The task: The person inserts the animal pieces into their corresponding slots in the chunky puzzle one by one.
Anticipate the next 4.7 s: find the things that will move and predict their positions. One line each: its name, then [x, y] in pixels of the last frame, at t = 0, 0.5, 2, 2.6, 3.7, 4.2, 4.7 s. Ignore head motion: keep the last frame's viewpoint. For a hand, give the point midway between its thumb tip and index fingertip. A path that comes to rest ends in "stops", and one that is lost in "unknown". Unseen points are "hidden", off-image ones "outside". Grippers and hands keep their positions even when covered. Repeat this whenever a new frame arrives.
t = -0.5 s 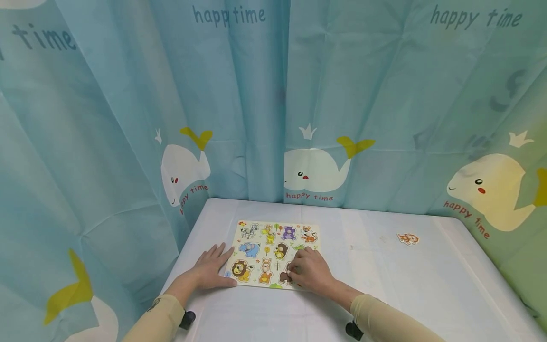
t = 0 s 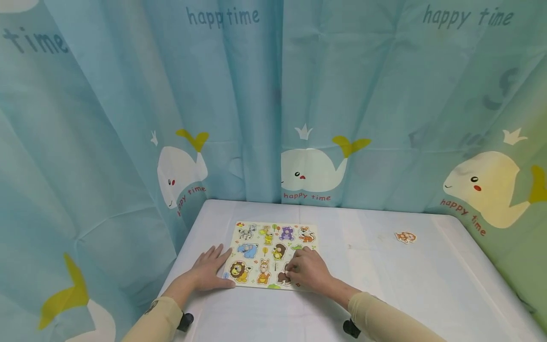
right hand: [287, 275] [288, 275] [339, 237] [388, 237] [412, 239] stops

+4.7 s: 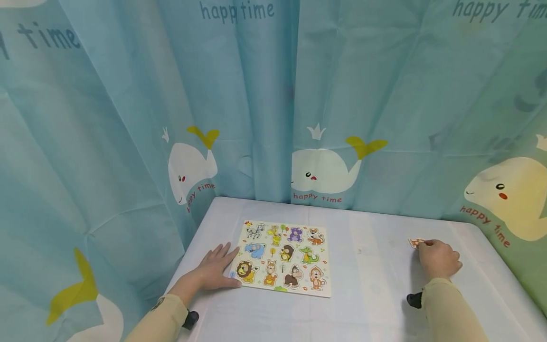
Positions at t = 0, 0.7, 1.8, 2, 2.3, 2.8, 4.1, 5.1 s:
orange monkey puzzle piece: [418, 243] [416, 243] [416, 243] [416, 243] [415, 243] [414, 240] [368, 233] [335, 248]
right hand: [428, 248] [427, 248] [427, 249] [427, 249] [427, 249] [425, 243] [372, 234] [338, 250]

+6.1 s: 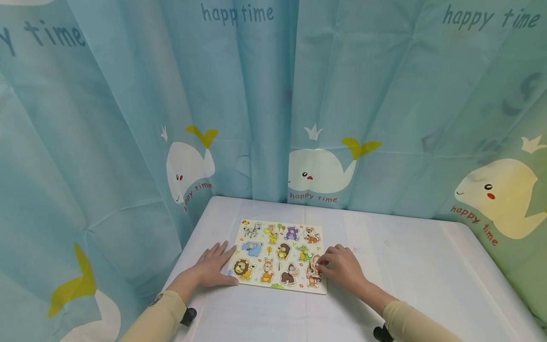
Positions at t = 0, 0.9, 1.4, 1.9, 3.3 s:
right hand: [318, 268] [313, 276] stops

